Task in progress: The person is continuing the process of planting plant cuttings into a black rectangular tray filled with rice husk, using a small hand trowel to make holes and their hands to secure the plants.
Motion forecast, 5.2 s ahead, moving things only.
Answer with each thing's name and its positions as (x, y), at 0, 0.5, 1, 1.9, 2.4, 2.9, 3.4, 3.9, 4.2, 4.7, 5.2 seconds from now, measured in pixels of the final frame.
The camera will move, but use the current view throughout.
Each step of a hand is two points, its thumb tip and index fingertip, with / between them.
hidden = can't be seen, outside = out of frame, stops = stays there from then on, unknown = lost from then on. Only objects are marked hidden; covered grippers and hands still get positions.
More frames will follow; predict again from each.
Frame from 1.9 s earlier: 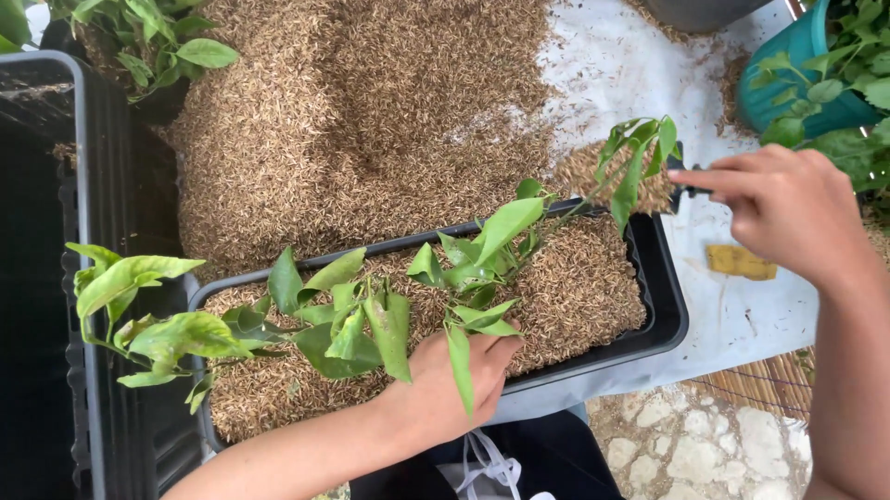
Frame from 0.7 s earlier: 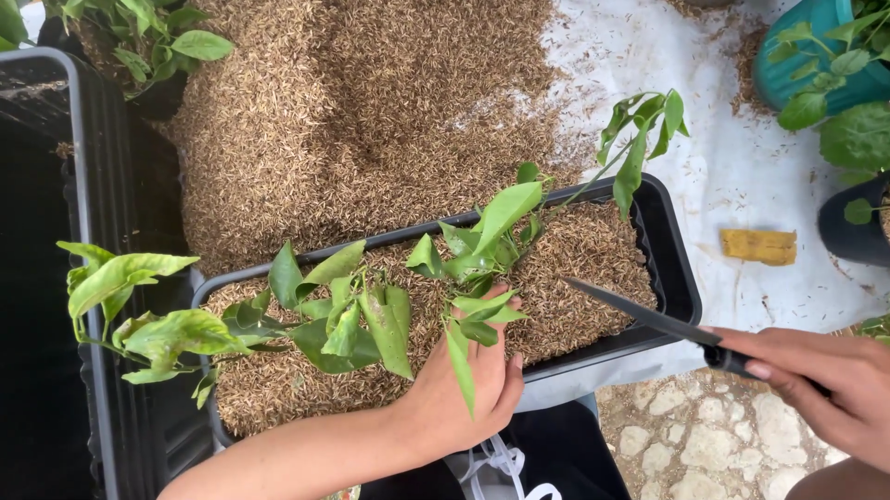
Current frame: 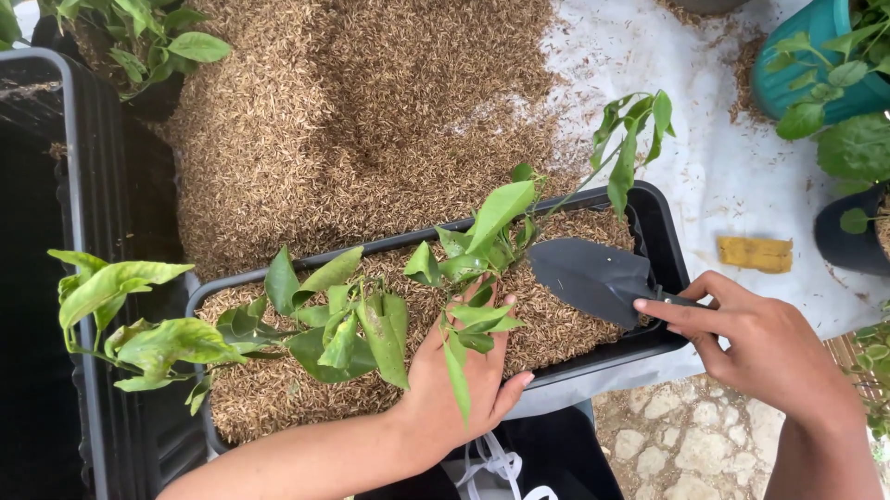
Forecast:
small black hand trowel: (623, 289) (609, 284) (656, 257) (457, 99) (472, 63) (496, 59) (630, 131) (663, 255) (672, 239) (607, 295) (624, 269)
left hand: (530, 373)/(509, 296) (529, 362)/(511, 291) (534, 357)/(510, 285) (529, 355)/(509, 284) (528, 354)/(510, 284) (528, 352)/(509, 283) (523, 357)/(513, 289) (528, 352)/(527, 289) stops
right hand: (699, 325)/(635, 307) (654, 335)/(618, 289) (729, 290)/(688, 262) (473, 110)/(455, 90) (518, 64)/(487, 57) (536, 70)/(510, 47) (712, 146)/(702, 143) (764, 256)/(697, 223) (792, 259)/(723, 224) (659, 334)/(634, 297) (671, 307)/(641, 278)

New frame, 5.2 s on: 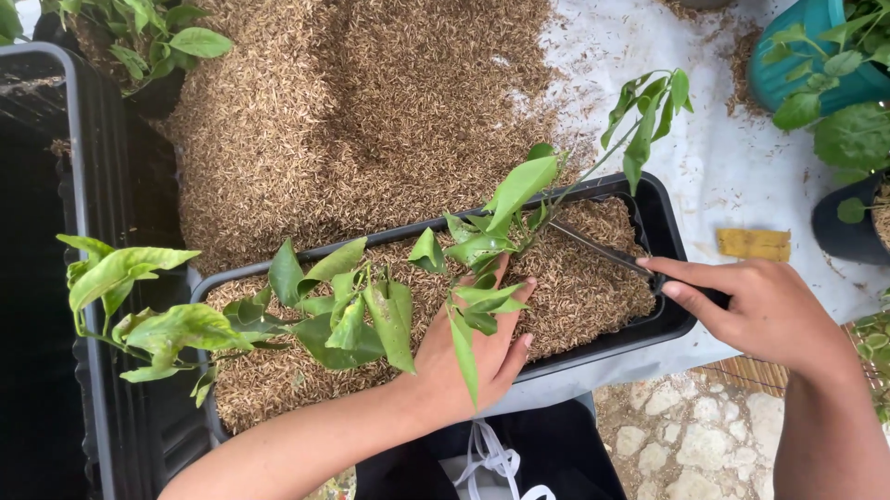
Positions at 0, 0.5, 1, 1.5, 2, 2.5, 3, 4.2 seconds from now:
small black hand trowel: (623, 260) (616, 256) (628, 274) (612, 309) (595, 321) (574, 312) (583, 265) (602, 299)
left hand: (529, 339)/(528, 279) (529, 329)/(518, 249) (532, 314)/(529, 244) (527, 323)/(525, 255) (521, 321)/(521, 251) (519, 321)/(533, 264) (520, 325)/(529, 264) (521, 327)/(523, 267)
right hand: (670, 296)/(640, 268) (660, 288)/(629, 262) (675, 316)/(644, 285) (664, 345)/(624, 315) (646, 361)/(603, 330) (651, 287)/(587, 310) (639, 235)/(607, 230) (678, 272)/(631, 262)

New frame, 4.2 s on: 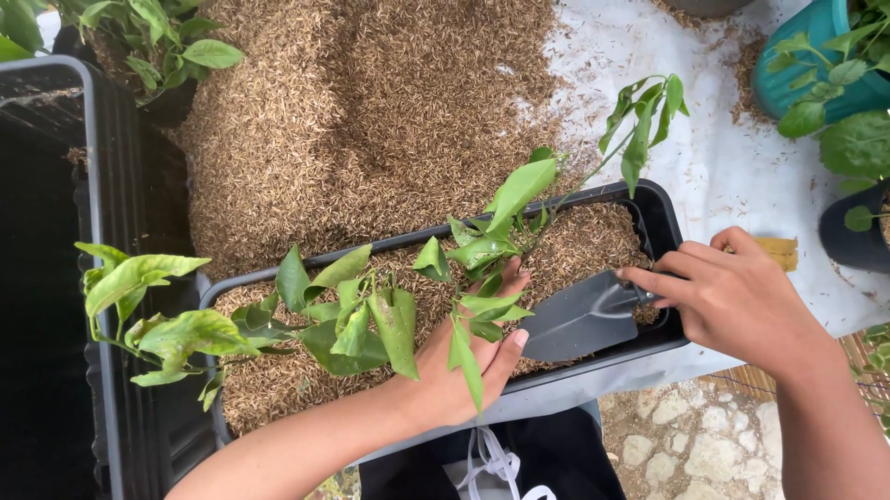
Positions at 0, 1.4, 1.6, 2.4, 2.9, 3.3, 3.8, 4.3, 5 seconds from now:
small black hand trowel: (604, 307) (609, 282) (602, 294) (612, 315) (608, 328) (621, 337) (659, 308) (643, 143) (518, 151)
left hand: (520, 335)/(523, 275) (532, 359)/(520, 285) (531, 359)/(521, 284) (481, 309)/(501, 277) (511, 352)/(511, 287) (517, 358)/(522, 294) (518, 361)/(525, 299) (523, 360)/(535, 300) (548, 411)/(562, 336)
right hand: (680, 280)/(632, 270) (650, 334)/(618, 291) (639, 353)/(612, 304) (659, 372)/(626, 332) (674, 375)/(624, 346) (690, 378)/(636, 352) (730, 355)/(680, 323) (680, 193)/(653, 170) (591, 197)/(540, 183)

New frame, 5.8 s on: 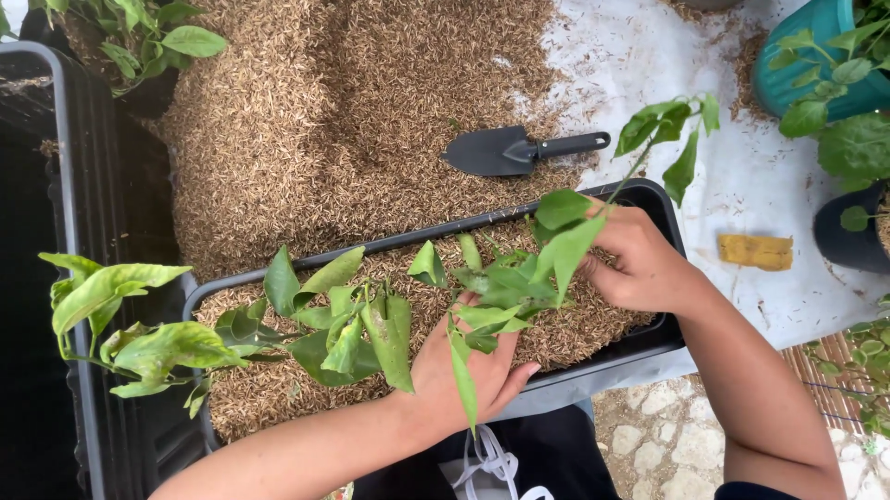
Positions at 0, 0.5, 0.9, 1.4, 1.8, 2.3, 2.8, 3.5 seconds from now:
long-stemmed leafy plant cutting: (577, 233) (545, 237) (520, 238) (523, 243) (533, 234) (536, 238) (540, 226) (540, 226)
left hand: (535, 368)/(517, 303) (537, 357)/(499, 322) (544, 360)/(504, 326) (545, 357)/(500, 347) (538, 356)/(506, 304) (538, 360)/(501, 326) (498, 361)/(533, 346) (529, 364)/(504, 308)
right hand: (578, 249)/(544, 254) (571, 259)/(555, 275) (570, 267)/(546, 272) (564, 263)/(534, 274) (557, 281)/(539, 243) (558, 268)/(535, 265) (583, 148)/(587, 127) (543, 151)/(545, 145)

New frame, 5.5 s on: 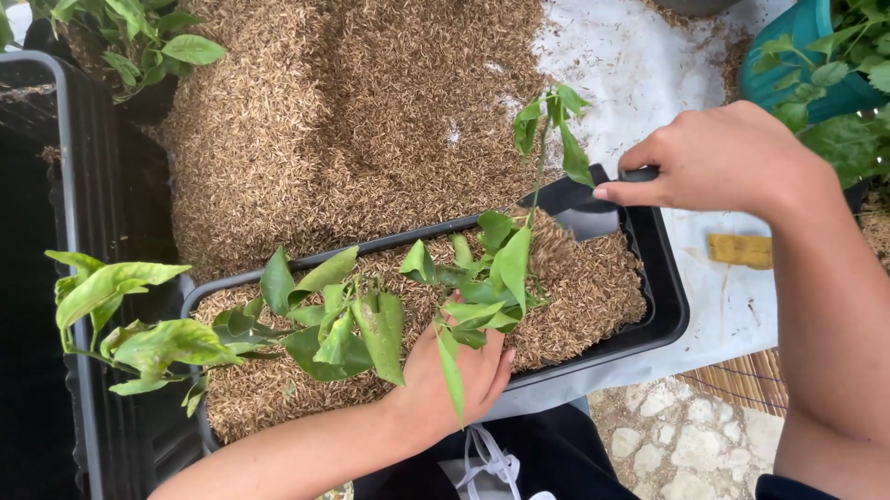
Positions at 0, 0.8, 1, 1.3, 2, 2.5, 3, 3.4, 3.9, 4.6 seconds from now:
small black hand trowel: (587, 199) (609, 255) (620, 246) (586, 233) (594, 237) (615, 260) (630, 278) (640, 295) (669, 326) (652, 320)
left hand: (511, 353)/(491, 319) (454, 339)/(478, 347) (440, 336)/(472, 340) (494, 359)/(482, 357) (477, 349)/(497, 327) (502, 336)/(497, 302) (460, 350)/(516, 338) (505, 356)/(527, 338) (532, 376)/(547, 321) (541, 381)/(547, 346)
right hand: (604, 193)/(649, 195) (651, 250)/(626, 244) (655, 238)/(632, 235) (612, 229)/(587, 219) (621, 237)/(595, 226) (651, 262)/(628, 256) (667, 274)/(640, 274) (700, 285)/(649, 288) (712, 321)/(678, 316) (692, 314)/(700, 314)

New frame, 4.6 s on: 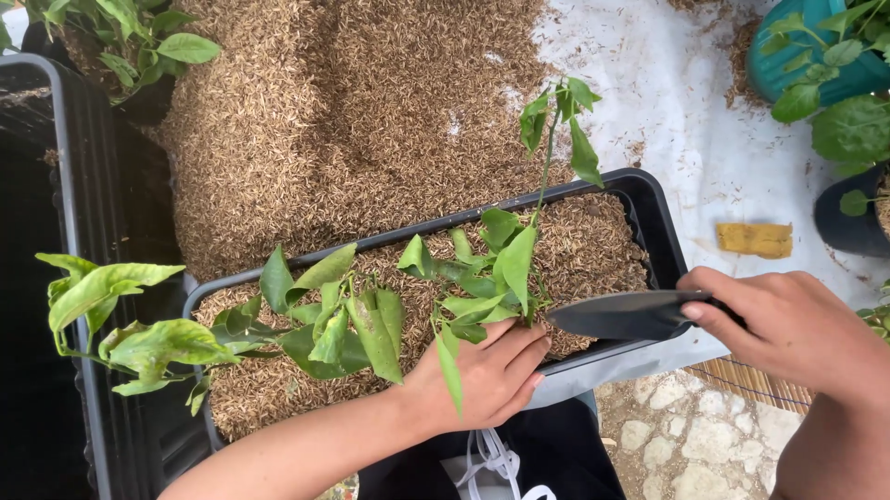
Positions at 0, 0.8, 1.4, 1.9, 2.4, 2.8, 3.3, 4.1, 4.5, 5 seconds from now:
small black hand trowel: (654, 312) (655, 217) (676, 252) (679, 243) (685, 289) (704, 261) (674, 245) (606, 127) (544, 136) (544, 136)
left hand: (539, 377)/(546, 341) (539, 374)/(546, 339) (537, 373)/(546, 324) (538, 374)/(549, 323) (539, 377)/(556, 323) (539, 378)/(557, 322) (548, 404)/(568, 340) (521, 377)/(570, 346) (565, 380)/(578, 322) (586, 326)/(572, 270)
right hand: (695, 306)/(704, 305) (674, 221)/(745, 252) (689, 266)/(757, 279) (753, 247)/(750, 303) (712, 299)/(774, 325) (768, 260)/(774, 315) (710, 266)/(717, 286) (641, 155)/(624, 130) (672, 160)/(638, 163) (595, 274)/(571, 255)

